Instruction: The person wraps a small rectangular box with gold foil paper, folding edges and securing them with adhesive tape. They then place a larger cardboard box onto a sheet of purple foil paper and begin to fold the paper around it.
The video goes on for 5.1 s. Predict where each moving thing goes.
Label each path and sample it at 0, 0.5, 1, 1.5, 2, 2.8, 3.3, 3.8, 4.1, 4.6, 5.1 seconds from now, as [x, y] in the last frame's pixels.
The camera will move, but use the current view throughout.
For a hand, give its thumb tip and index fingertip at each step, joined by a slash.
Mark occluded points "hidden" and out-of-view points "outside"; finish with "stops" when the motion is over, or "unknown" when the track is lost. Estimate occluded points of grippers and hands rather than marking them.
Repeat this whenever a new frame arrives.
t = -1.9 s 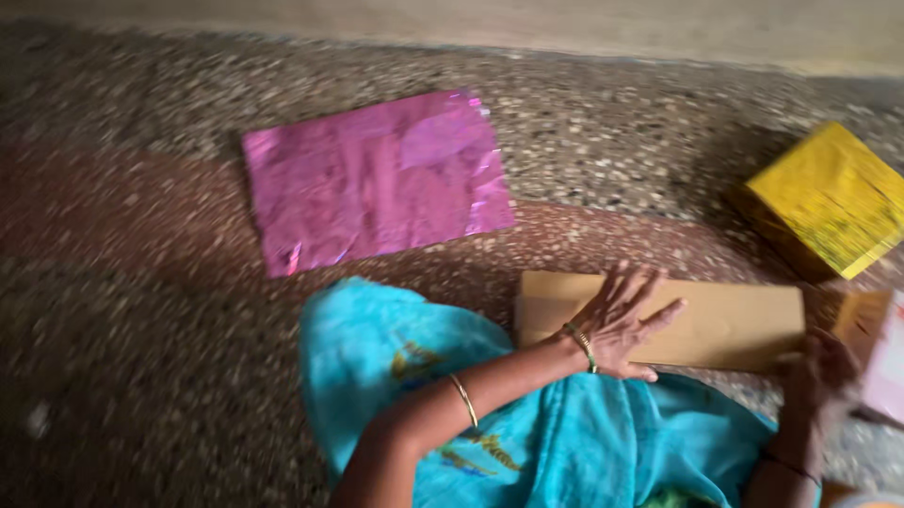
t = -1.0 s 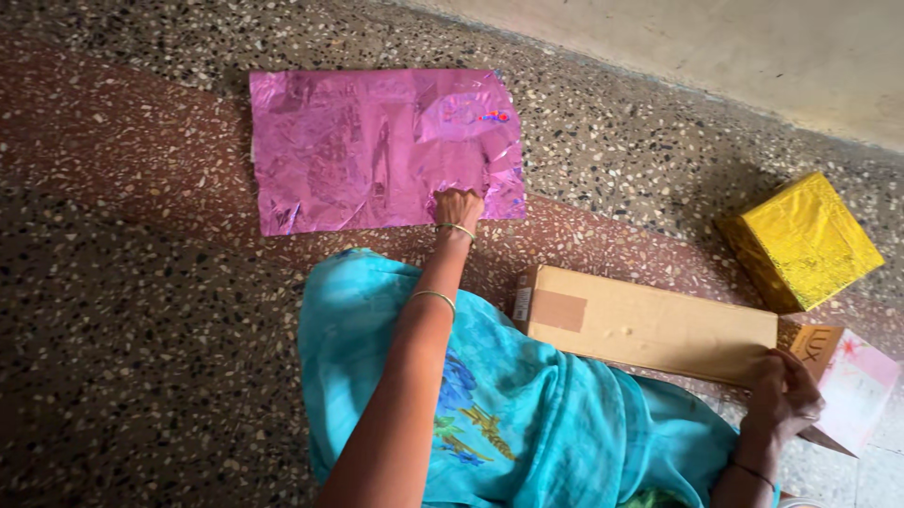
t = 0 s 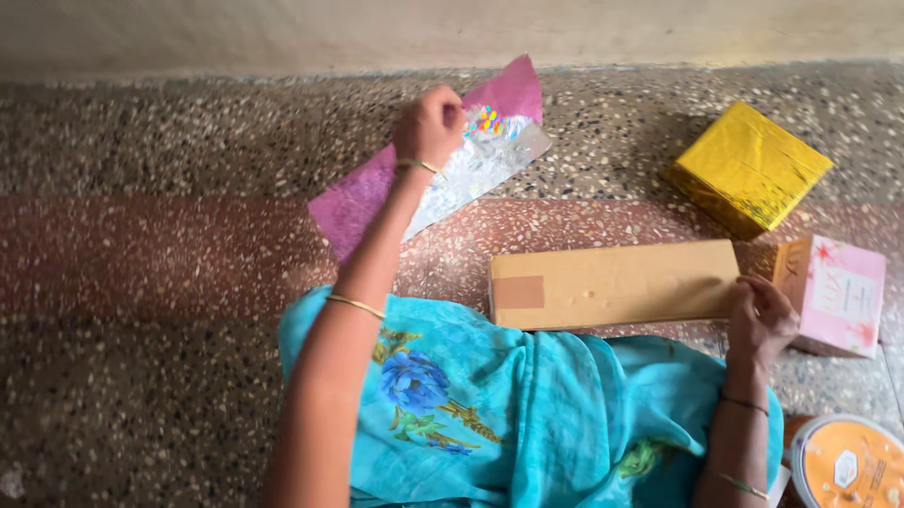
purple and silver foil sheet: [449, 169] [518, 64] [405, 106] [373, 153] [409, 186] [392, 176] stops
long brown cardboard box: [616, 284] [616, 284] [616, 284] [616, 284] [616, 284] [615, 278] [674, 251] [453, 110] [425, 128] [432, 144] [423, 150]
left hand: [460, 104]/[460, 106] outside [268, 64]/[269, 61] [208, 115]/[221, 115] [301, 230]/[332, 245] [492, 282]/[460, 296] [528, 290]/[526, 263] [348, 168]/[322, 165] [338, 177]/[314, 179] [352, 186]/[328, 187] [312, 278]/[298, 284]
right hand: [748, 287]/[744, 281] [757, 287]/[755, 280] [745, 290]/[744, 286] [744, 290]/[744, 284] [739, 286]/[738, 280] [745, 276]/[741, 288] [813, 266]/[804, 274] [550, 94]/[565, 92] [506, 94]/[523, 97] [505, 104]/[522, 102] [553, 188]/[578, 180]

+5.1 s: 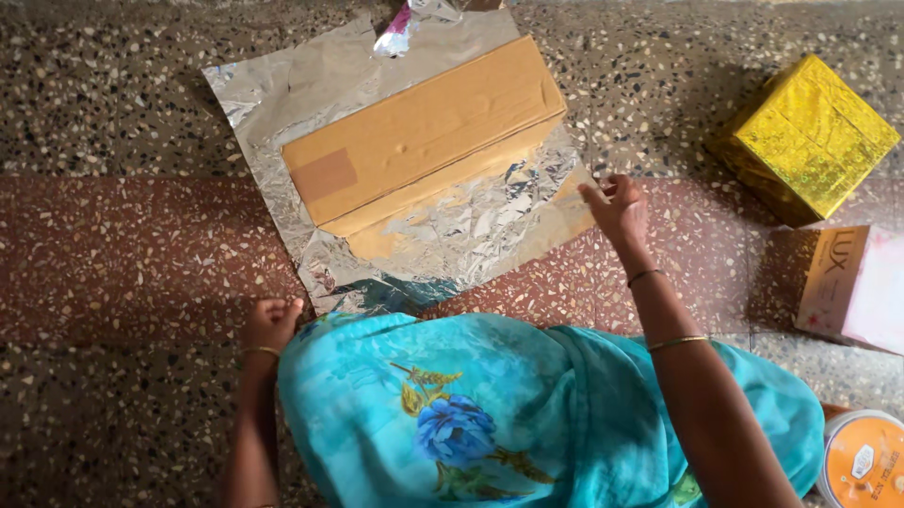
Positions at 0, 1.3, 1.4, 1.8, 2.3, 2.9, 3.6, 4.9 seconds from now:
purple and silver foil sheet: [431, 219] [624, 285] [636, 289] [670, 311] [653, 307] [647, 309] [628, 293] [678, 274]
long brown cardboard box: [427, 137] [602, 208] [613, 210] [623, 206] stops
left hand: [300, 296]/[282, 300] [558, 241]/[523, 142] [564, 239]/[528, 148] [577, 352]/[580, 315] [581, 303]/[587, 280] [527, 315]/[542, 289] [529, 296]/[542, 264] [480, 235]/[478, 226]
right hand: [582, 190]/[609, 180] [707, 343]/[717, 316] [715, 345]/[726, 316] [758, 320]/[755, 299] [786, 303]/[774, 291] [798, 305]/[787, 294] [801, 303]/[793, 293] [774, 302]/[794, 279]

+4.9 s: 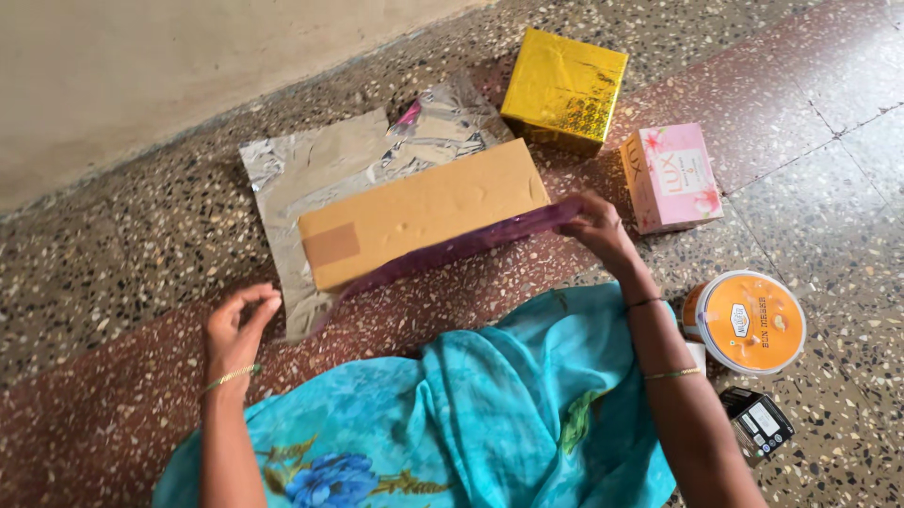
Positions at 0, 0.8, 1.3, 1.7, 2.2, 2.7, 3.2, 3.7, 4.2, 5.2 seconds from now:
purple and silver foil sheet: [445, 254] [432, 292] [225, 216] [225, 216] [225, 216] [225, 216] [225, 216] [407, 286] [401, 288] [392, 245]
long brown cardboard box: [424, 212] [424, 212] [424, 212] [419, 204] [412, 203] [413, 207] [402, 205] stops
left hand: [277, 303]/[275, 295] [307, 336]/[284, 312] [251, 279]/[264, 280] [303, 266]/[304, 275] [290, 271]/[286, 279] [283, 280]/[287, 286] [355, 366]/[323, 329] [365, 337]/[361, 322] [296, 317]/[292, 316] [240, 274]/[241, 278]
right hand: [559, 231]/[564, 205] [578, 240]/[563, 238] [509, 209]/[517, 193] [501, 191]/[495, 195] [496, 196]/[489, 199] [506, 198]/[503, 210] [497, 299]/[498, 274] [489, 282]/[491, 277] [520, 256]/[517, 249] [525, 191]/[527, 192]

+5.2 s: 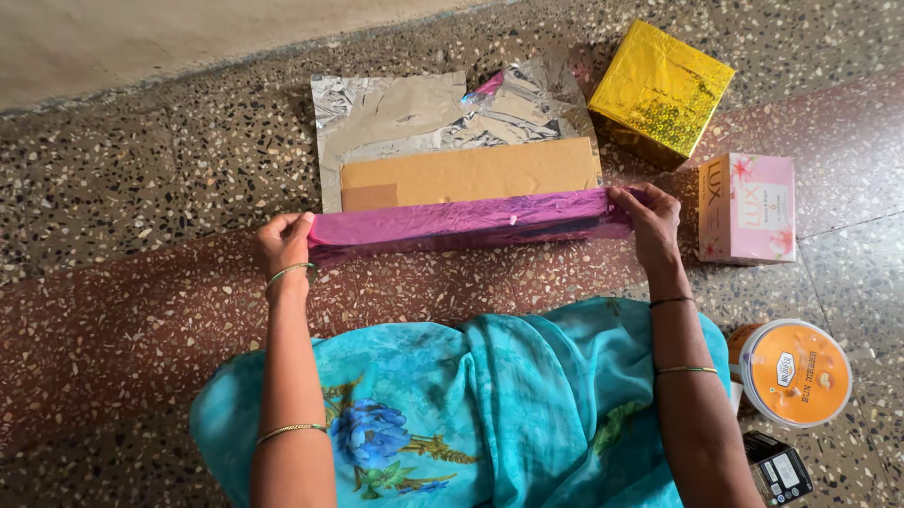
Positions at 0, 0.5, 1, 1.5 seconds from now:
left hand: [309, 216]/[308, 219] [312, 219]/[305, 223] [304, 210]/[289, 209] [549, 277]/[535, 217]

